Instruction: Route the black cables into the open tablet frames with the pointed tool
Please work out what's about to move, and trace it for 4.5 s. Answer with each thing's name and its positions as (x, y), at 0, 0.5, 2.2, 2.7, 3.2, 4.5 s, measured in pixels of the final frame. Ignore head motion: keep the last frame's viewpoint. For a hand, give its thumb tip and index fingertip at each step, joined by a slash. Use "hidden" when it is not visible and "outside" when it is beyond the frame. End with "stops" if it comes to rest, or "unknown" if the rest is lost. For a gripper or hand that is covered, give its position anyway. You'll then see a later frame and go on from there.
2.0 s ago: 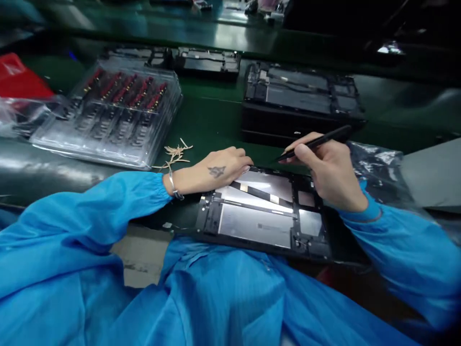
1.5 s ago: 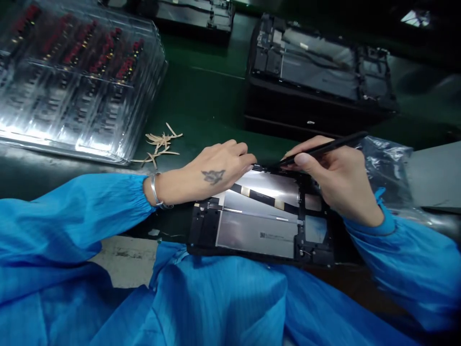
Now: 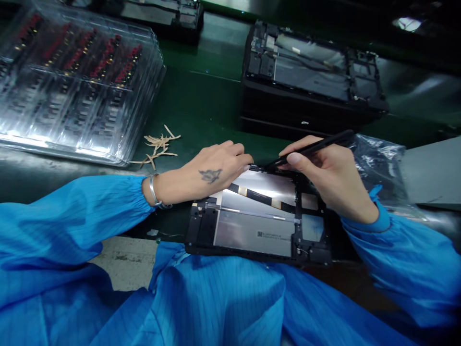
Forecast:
black pointed tweezers: (310, 150) (311, 147) hidden (281, 154) (299, 151) (290, 157)
thin black flex cable: hidden hidden hidden outside (252, 133) (257, 167)
beige adhesive backing strip: hidden hidden hidden hidden (255, 138) (160, 137)
left hand: (245, 168)/(246, 166) (244, 168)/(245, 167) outside/(10, 34) outside (260, 222)/(271, 206) (139, 138)/(149, 140)

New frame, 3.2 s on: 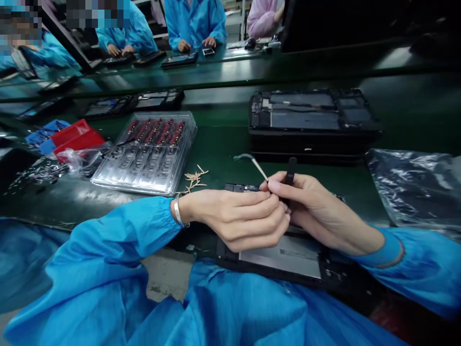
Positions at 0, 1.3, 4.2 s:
thin black flex cable: (256, 166) (268, 189) hidden
beige adhesive backing strip: (259, 169) (196, 174) hidden
left hand: (274, 233)/(283, 220) (183, 176)/(188, 176) (230, 234)/(233, 222)

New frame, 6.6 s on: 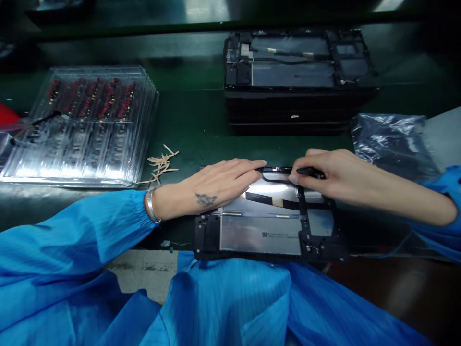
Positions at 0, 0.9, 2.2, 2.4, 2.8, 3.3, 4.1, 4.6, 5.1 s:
black pointed tweezers: (310, 172) (309, 172) outside (348, 314) (271, 271) (317, 247) outside (414, 208) hidden
open black tablet frame: (268, 211) (268, 211) (268, 211) (268, 211) (266, 210) (279, 213) hidden (305, 190) hidden
thin black flex cable: (276, 179) (276, 178) hidden hidden (280, 173) (295, 141) hidden hidden hidden
left hand: (244, 186)/(257, 182) (245, 185)/(264, 176) (272, 178)/(287, 177) (269, 170)/(288, 167) (271, 163)/(265, 166) (293, 153)/(288, 148) (257, 138)/(222, 179) (235, 141)/(222, 172) (253, 147)/(234, 158)
right hand: (289, 177)/(291, 182) (290, 176)/(297, 182) (395, 174)/(331, 178) unknown

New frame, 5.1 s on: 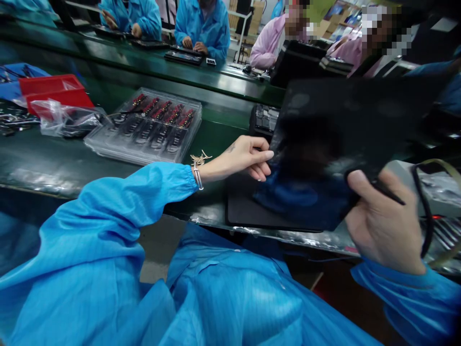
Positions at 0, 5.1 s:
black pointed tweezers: (385, 190) outside
open black tablet frame: (339, 149) (314, 130)
open black tablet frame: (270, 207) (267, 173)
left hand: (279, 152)/(267, 157) (297, 142)/(287, 137)
right hand: (350, 168)/(352, 163) outside/(445, 230)

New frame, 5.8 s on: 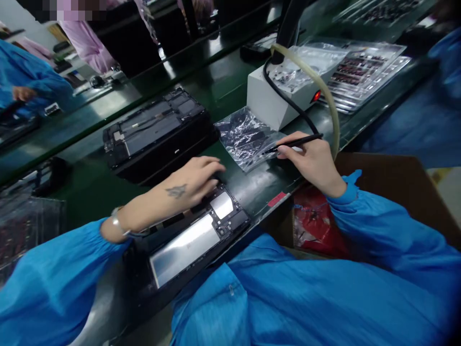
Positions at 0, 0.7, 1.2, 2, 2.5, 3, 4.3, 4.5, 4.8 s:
black pointed tweezers: (294, 143) (293, 142) (288, 144) outside outside (151, 166) (159, 183) stops
open black tablet frame: (189, 235) (191, 238) (191, 238) hidden hidden (188, 230) (184, 246) stops
left hand: (217, 181)/(224, 173) (247, 170)/(257, 162) (247, 171)/(253, 165) (394, 142)/(390, 146) outside (153, 216)/(160, 204) (150, 223)/(166, 211) stops
right hand: (276, 147)/(276, 146) (278, 144)/(278, 143) (275, 147)/(274, 144) outside outside (129, 183)/(142, 182) (156, 196)/(160, 196) stops

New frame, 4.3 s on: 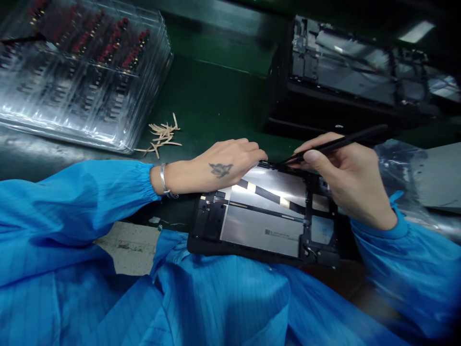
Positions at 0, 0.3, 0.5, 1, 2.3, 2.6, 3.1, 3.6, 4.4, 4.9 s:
black pointed tweezers: (331, 145) (332, 146) (329, 146) (333, 146) outside outside outside outside (460, 234) outside
open black tablet frame: (267, 213) (267, 213) (267, 213) (273, 212) (249, 208) (250, 205) (250, 209) (253, 208) stops
left hand: (251, 162)/(261, 164) (251, 162)/(261, 164) (253, 162)/(262, 163) (255, 164)/(262, 160) (251, 162)/(252, 158) (247, 162)/(250, 158) (250, 162)/(251, 158) stops
right hand: (301, 150)/(296, 153) (300, 151)/(296, 155) (297, 152)/(293, 155) (303, 149)/(297, 155) outside outside outside (452, 228)/(445, 225) (442, 219)/(424, 212) (444, 219)/(424, 212)

